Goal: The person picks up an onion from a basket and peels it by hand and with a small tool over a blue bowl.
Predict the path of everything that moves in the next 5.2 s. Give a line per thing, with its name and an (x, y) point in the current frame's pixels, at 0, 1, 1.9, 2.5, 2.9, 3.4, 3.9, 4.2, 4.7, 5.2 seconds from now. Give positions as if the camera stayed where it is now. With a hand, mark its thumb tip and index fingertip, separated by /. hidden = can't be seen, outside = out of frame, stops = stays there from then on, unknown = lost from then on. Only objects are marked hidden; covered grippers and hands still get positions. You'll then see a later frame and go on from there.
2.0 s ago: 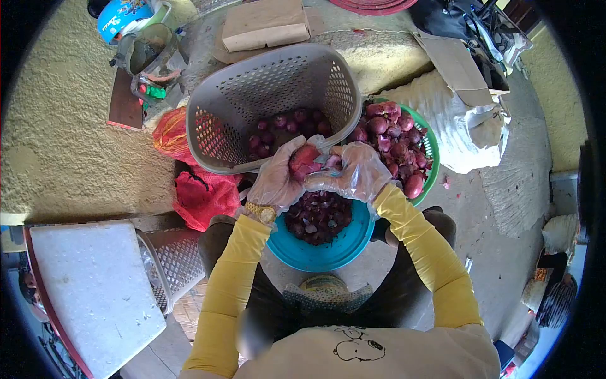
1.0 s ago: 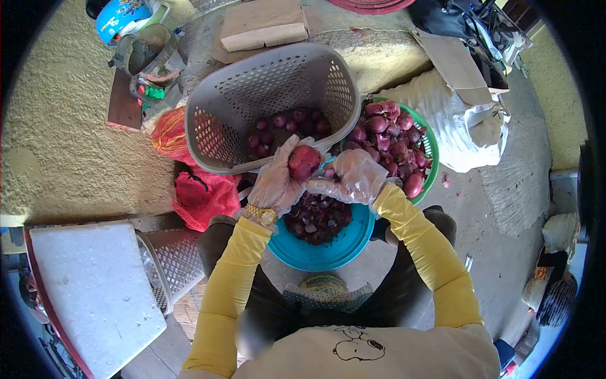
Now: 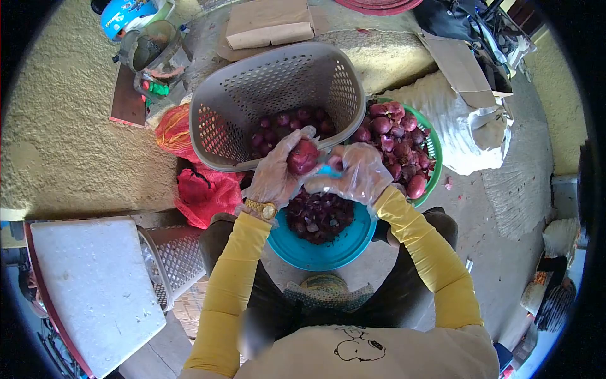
red onion: (303, 156) (311, 160) (295, 151) (295, 151) (293, 149) (306, 157) (306, 156) (307, 159) (302, 160) (295, 150)
small knife with pink handle: (327, 174) (330, 169) (330, 197) (326, 193) (325, 188) (328, 163) (327, 163) (330, 163) (330, 191) (325, 190)
left hand: (292, 134)/(308, 131) (299, 134)/(322, 141) (279, 129)/(296, 129) (281, 131)/(294, 129) (278, 130)/(292, 125) (293, 133)/(313, 135) (294, 132)/(314, 134) (294, 137)/(314, 137) (285, 134)/(303, 135) (284, 135)/(287, 131)
right hand: (310, 192)/(330, 168) (315, 181)/(338, 172) (316, 212)/(343, 195) (316, 219)/(334, 197) (316, 214)/(330, 188) (314, 185)/(328, 152) (314, 185)/(321, 146) (314, 181)/(316, 153) (314, 205)/(338, 188) (317, 208)/(343, 195)

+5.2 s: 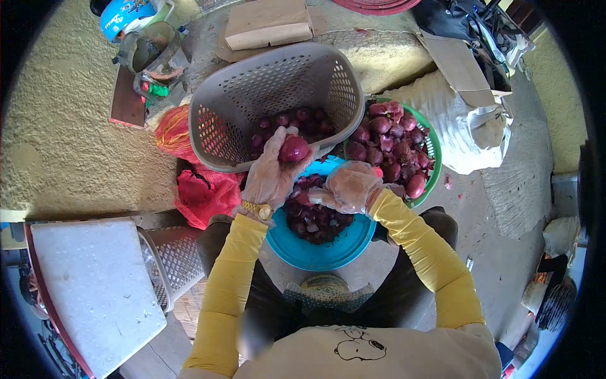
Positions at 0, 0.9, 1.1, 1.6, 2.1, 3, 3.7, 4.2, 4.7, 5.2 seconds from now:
red onion: (294, 150) (307, 158) (307, 160) (306, 159) (300, 153) (308, 160) (307, 161) (304, 153) (310, 156) (310, 157)
small knife with pink handle: (324, 190) (328, 162) (327, 163) (329, 174) (328, 191) (329, 164) (329, 181) (328, 172) (333, 154) (332, 160)
left hand: (283, 135)/(286, 131) (298, 140)/(309, 138) (324, 173)/(301, 135) (312, 153)/(304, 134) (282, 130)/(294, 130) (291, 136)/(316, 147) (296, 138)/(309, 142) (285, 131)/(305, 133) (321, 177)/(303, 131) (319, 176)/(301, 130)
right hand: (316, 208)/(342, 195) (312, 185)/(328, 160) (313, 185)/(328, 163) (314, 190)/(332, 177) (315, 208)/(331, 190) (315, 186)/(335, 164) (316, 196)/(334, 177) (314, 195)/(334, 175) (317, 182)/(341, 156) (317, 181)/(339, 163)

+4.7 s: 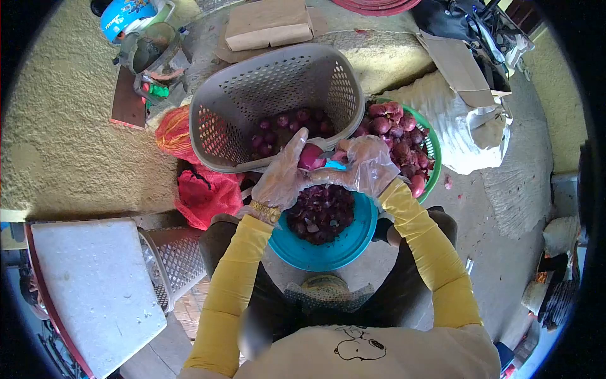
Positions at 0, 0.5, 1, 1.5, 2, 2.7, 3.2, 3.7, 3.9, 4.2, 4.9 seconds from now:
small knife with pink handle: (333, 154) (332, 160) (329, 185) (324, 191) (331, 157) (329, 161) (329, 166) (327, 192) (327, 184) (329, 172) (332, 162)
left hand: (321, 177)/(304, 131) (319, 177)/(302, 130) (313, 168)/(296, 127) (289, 134)/(297, 132) (321, 170)/(296, 130) (314, 161)/(304, 137) (298, 141)/(312, 146) (289, 134)/(304, 139) (288, 133)/(301, 133) (297, 137)/(315, 139) (316, 178)/(309, 133)
right hand: (317, 182)/(341, 156) (317, 181)/(339, 163) (315, 202)/(332, 184) (316, 210)/(337, 189) (314, 184)/(339, 161) (316, 182)/(336, 166) (315, 181)/(337, 169) (315, 207)/(335, 186) (313, 205)/(333, 186) (314, 198)/(338, 179) (319, 182)/(339, 164)

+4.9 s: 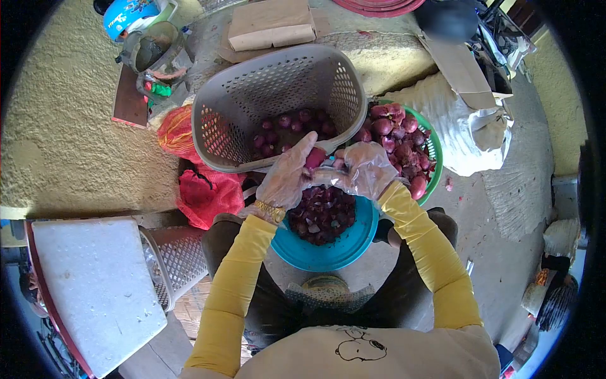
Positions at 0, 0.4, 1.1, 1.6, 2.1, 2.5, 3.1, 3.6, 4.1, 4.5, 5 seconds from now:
red onion: (314, 158) (310, 157) (303, 149) (307, 154) (309, 154) (310, 154) (302, 155) (298, 155) (308, 154) (307, 156) (312, 162)
small knife with pink handle: (334, 163) (329, 180) (331, 192) (333, 154) (333, 156) (332, 160) (331, 191) (328, 178) (335, 151) (337, 149) (337, 155)
left hand: (318, 178)/(312, 134) (314, 158)/(309, 136) (304, 149)/(297, 125) (295, 133)/(313, 137) (302, 137)/(315, 135) (297, 136)/(318, 141) (284, 129)/(300, 130) (284, 127)/(304, 132) (297, 129)/(323, 134) (300, 148)/(318, 134) (315, 175)/(311, 139)
right hand: (322, 182)/(342, 165) (317, 196)/(335, 179) (316, 209)/(335, 190) (316, 182)/(339, 156) (318, 177)/(336, 154) (317, 170)/(334, 171) (319, 207)/(340, 191) (318, 204)/(331, 179) (318, 177)/(341, 152) (322, 177)/(346, 148) (323, 182)/(346, 154)

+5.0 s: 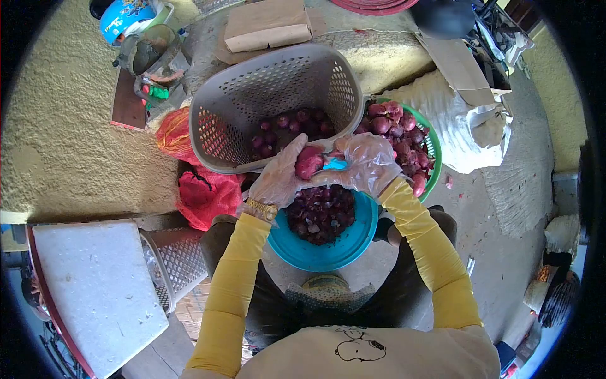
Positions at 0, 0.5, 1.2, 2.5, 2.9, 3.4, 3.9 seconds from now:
left hand: (312, 175)/(307, 139) (311, 180)/(310, 139) (318, 167)/(308, 131) (297, 135)/(315, 134) (300, 138)/(318, 141) (300, 136)/(318, 136) (293, 130)/(314, 134)

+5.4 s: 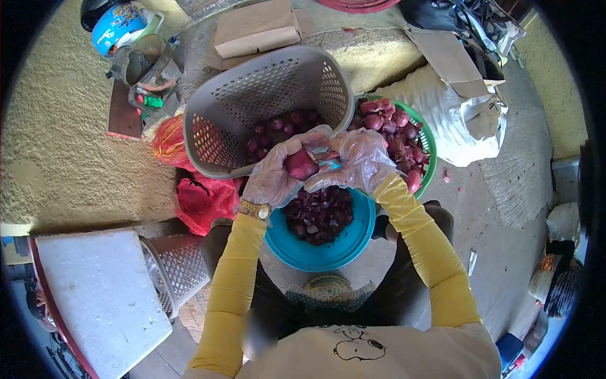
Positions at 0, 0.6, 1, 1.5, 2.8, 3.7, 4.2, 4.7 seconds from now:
red onion: (301, 164) (302, 164) (304, 158) (305, 161) (300, 160) (299, 157) (293, 153) (298, 153)
left hand: (297, 140)/(323, 135) (294, 142)/(317, 132) (315, 151)/(316, 140) (303, 138)/(325, 142) (298, 143)/(313, 127) (303, 146)/(308, 134) (269, 130)/(294, 129) (276, 129)/(306, 129)
right hand: (315, 189)/(337, 149) (317, 186)/(328, 153) (315, 183)/(336, 150) (312, 189)/(316, 141) (310, 179)/(315, 146) (309, 177)/(328, 155) (305, 180)/(332, 154) (306, 177)/(336, 152)

